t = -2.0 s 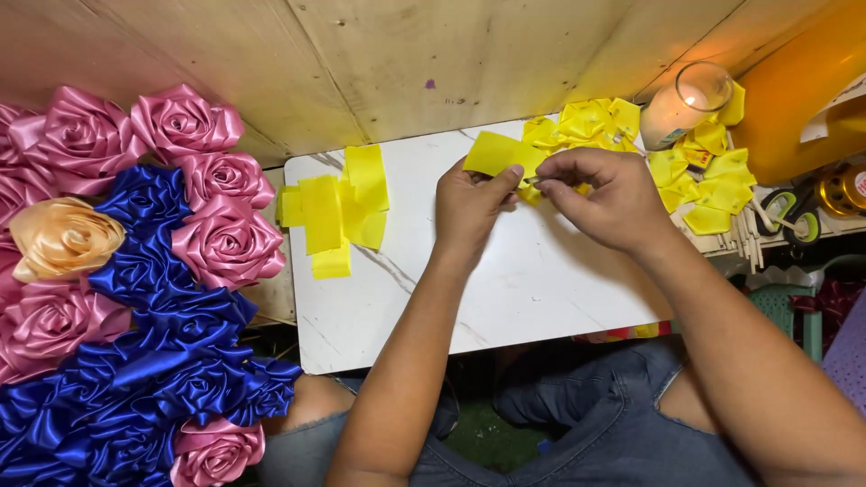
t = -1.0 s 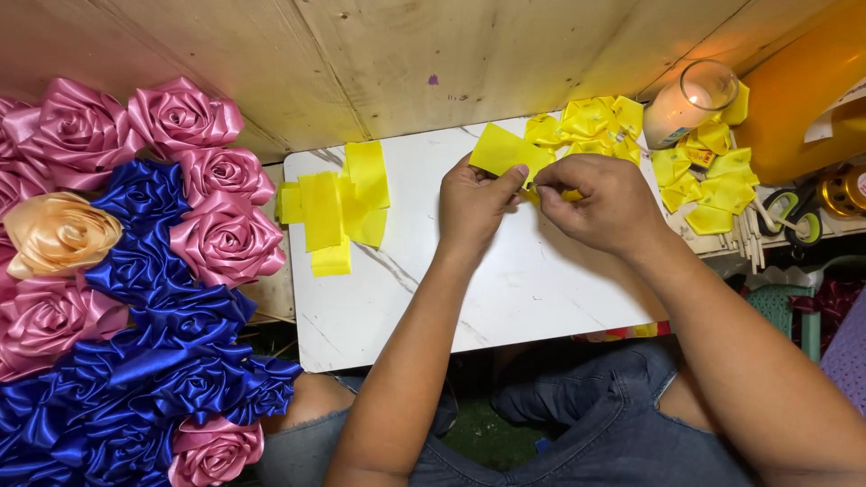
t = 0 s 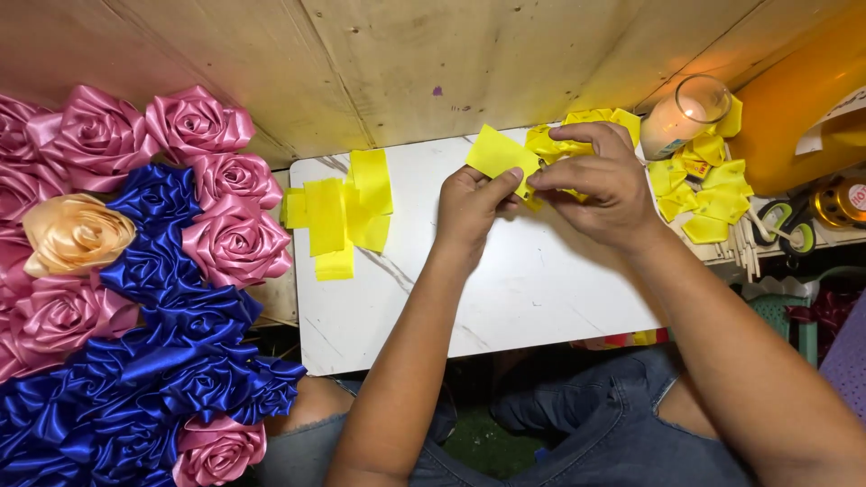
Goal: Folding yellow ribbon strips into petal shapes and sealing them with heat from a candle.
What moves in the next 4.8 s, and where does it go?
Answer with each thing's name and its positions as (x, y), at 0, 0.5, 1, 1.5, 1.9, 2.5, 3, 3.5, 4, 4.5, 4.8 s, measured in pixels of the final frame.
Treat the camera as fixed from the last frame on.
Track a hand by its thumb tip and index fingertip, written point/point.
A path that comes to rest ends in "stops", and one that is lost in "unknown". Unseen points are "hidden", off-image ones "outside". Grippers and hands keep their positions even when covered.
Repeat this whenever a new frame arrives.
yellow ribbon piece: (502, 156) (503, 157) (502, 156) (507, 164) (508, 161) (504, 153) (508, 159) (513, 159) (518, 159) (534, 161) (535, 170)
small thin glue stick: (532, 184) (551, 141) (570, 139) (573, 141) (570, 141) (568, 145) (569, 146) hidden hidden hidden hidden
right hand: (536, 184)/(534, 184) (537, 178)/(552, 153) (539, 168)/(561, 134) (539, 167)/(560, 133) (535, 173)/(555, 137) (532, 170)/(554, 131) (532, 169)/(555, 131) (536, 168)/(559, 127) (565, 143)/(590, 112) (555, 168)/(554, 154) (550, 178)/(550, 146)

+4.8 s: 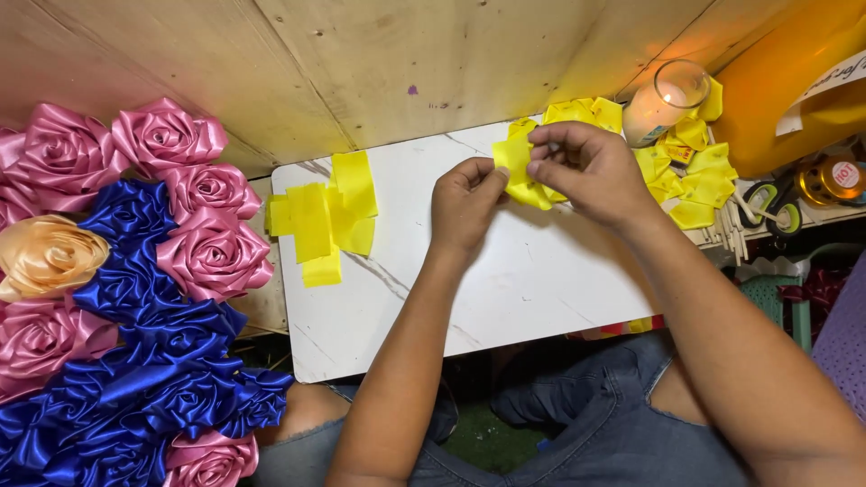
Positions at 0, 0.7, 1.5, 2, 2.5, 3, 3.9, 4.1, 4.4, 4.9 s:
yellow ribbon piece: (517, 165) (514, 182) (507, 184) (506, 187) (516, 186) (516, 190) (512, 195) stops
small thin glue stick: hidden (580, 123) (519, 157) (512, 158) (545, 148) hidden hidden hidden hidden hidden
right hand: (532, 173)/(530, 140) (568, 132)/(566, 105) (528, 159)/(520, 145) (523, 160)/(515, 148) (569, 140)/(555, 127) (539, 170)/(533, 155) (521, 172)/(522, 150) (521, 178)/(521, 151) stops

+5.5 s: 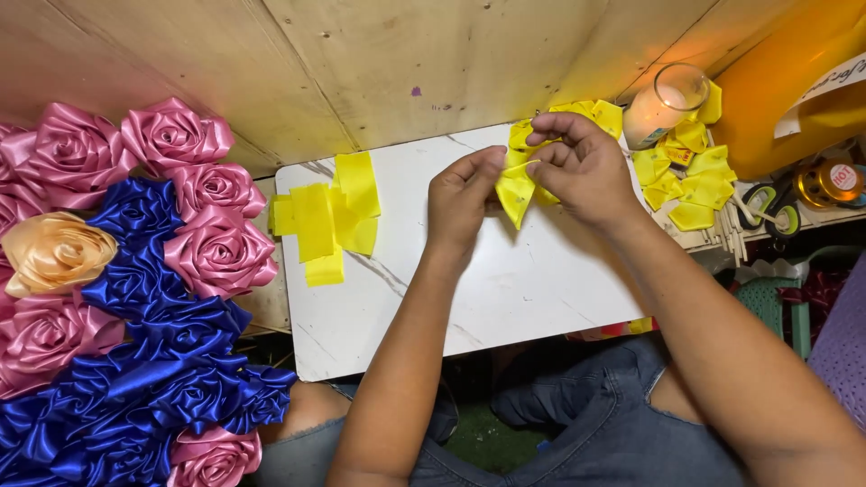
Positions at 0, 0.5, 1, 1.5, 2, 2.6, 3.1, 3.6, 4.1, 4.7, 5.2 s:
yellow ribbon piece: (516, 188) (513, 169) (514, 164) (513, 165) (509, 159) (501, 148) (502, 146) (503, 146) (508, 148) (502, 149) (499, 149)
small thin glue stick: hidden hidden (704, 85) (681, 93) (704, 82) (528, 161) (519, 162) (518, 158) (527, 155) (526, 149) (521, 150)
left hand: (501, 156)/(504, 149) (513, 169)/(515, 153) (515, 178)/(511, 152) (514, 180)/(509, 152) (510, 176)/(507, 150) (502, 164)/(502, 155) (506, 164)/(505, 153) (506, 162)/(505, 153) (509, 163)/(509, 152) (502, 165)/(505, 156) (500, 165)/(503, 158)
right hand: (534, 173)/(538, 125) (582, 123)/(583, 94) (704, 83)/(711, 68) (698, 88)/(696, 76) (727, 73)/(722, 55) (538, 170)/(537, 152) (531, 167)/(528, 156) (533, 163)/(528, 156) (537, 161)/(538, 153) (533, 151)/(526, 145) (527, 155)/(522, 146)

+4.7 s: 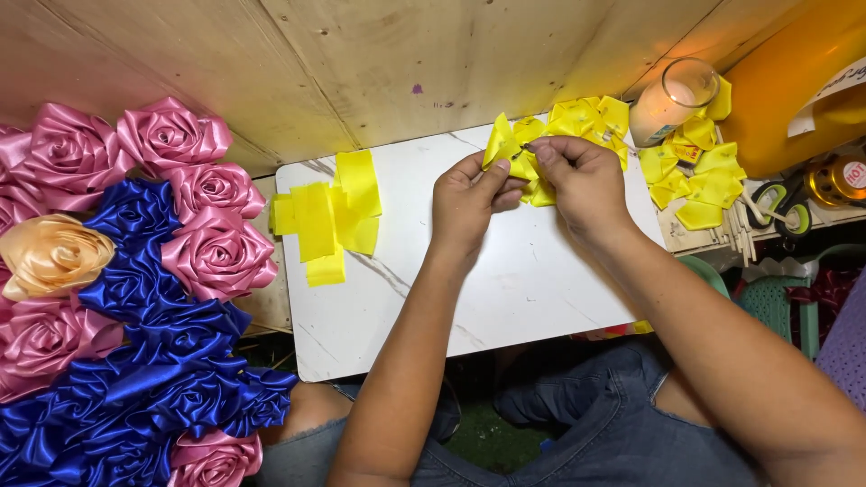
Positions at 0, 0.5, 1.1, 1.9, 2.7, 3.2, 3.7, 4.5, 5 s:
small thin glue stick: (529, 146) (523, 147) (584, 138) (517, 175) (553, 152) (549, 155) (547, 156) (554, 150) (552, 151)
left hand: (505, 162)/(508, 154) (502, 163)/(506, 156) (499, 163)/(504, 157) (506, 168)/(495, 141) (508, 165)/(498, 141) (511, 168)/(489, 130) (510, 168)/(485, 126) (515, 167)/(498, 134) (516, 167)/(500, 133)
right hand: (536, 149)/(529, 143) (530, 153)/(525, 143) (596, 128)/(584, 127) (529, 178)/(527, 179) (524, 179)/(542, 141) (522, 181)/(535, 146) (519, 176)/(534, 148) (525, 166)/(542, 141) (525, 166)/(545, 144)

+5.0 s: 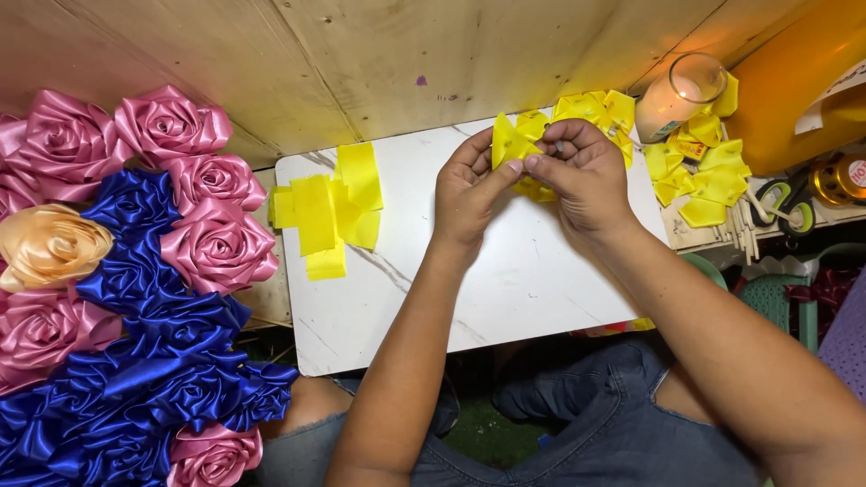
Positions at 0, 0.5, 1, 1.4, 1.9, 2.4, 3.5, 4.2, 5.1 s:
yellow ribbon piece: (510, 143) (507, 140) (501, 144) (515, 139) (515, 140) (523, 146) (517, 153) (517, 151) (527, 159)
small thin glue stick: (556, 146) (558, 144) (551, 146) (563, 143) (566, 145) (567, 137) (527, 153) (522, 152) (539, 144)
left hand: (520, 162)/(503, 128) (515, 162)/(493, 122) (513, 164)/(488, 125) (524, 164)/(496, 123) (523, 169)/(494, 132) (540, 174)/(525, 146) (511, 155)/(510, 144) (512, 152)/(509, 142) (521, 159)/(518, 141)
right hand: (528, 161)/(548, 139) (533, 162)/(552, 134) (525, 167)/(546, 143) (537, 153)/(560, 132) (530, 156)/(557, 137) (536, 153)/(557, 127) (539, 156)/(538, 137) (531, 154)/(529, 148) (552, 144)/(553, 144)

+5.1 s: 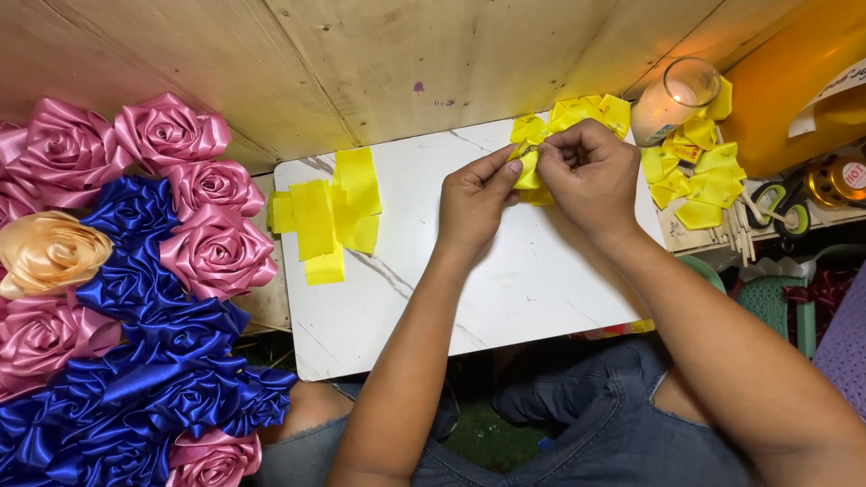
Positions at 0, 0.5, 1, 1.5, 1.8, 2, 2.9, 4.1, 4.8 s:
small thin glue stick: (536, 147) (575, 118) (566, 131) (565, 130) (562, 129) (562, 128) hidden (577, 113) hidden
left hand: (519, 162)/(516, 144) (526, 167)/(526, 152) (510, 161)/(514, 148) (512, 161)/(517, 147) (518, 165)/(520, 150) (524, 165)/(523, 149) (529, 177)/(533, 160) (525, 176)/(515, 161) (523, 173)/(522, 150)
right hand: (549, 147)/(550, 147) (578, 121)/(576, 113) (549, 150)/(556, 112) (544, 159)/(552, 115) (540, 161)/(552, 113) (540, 162)/(552, 112) (577, 128)/(577, 101) (566, 127)/(568, 95) (625, 27)/(589, 86)

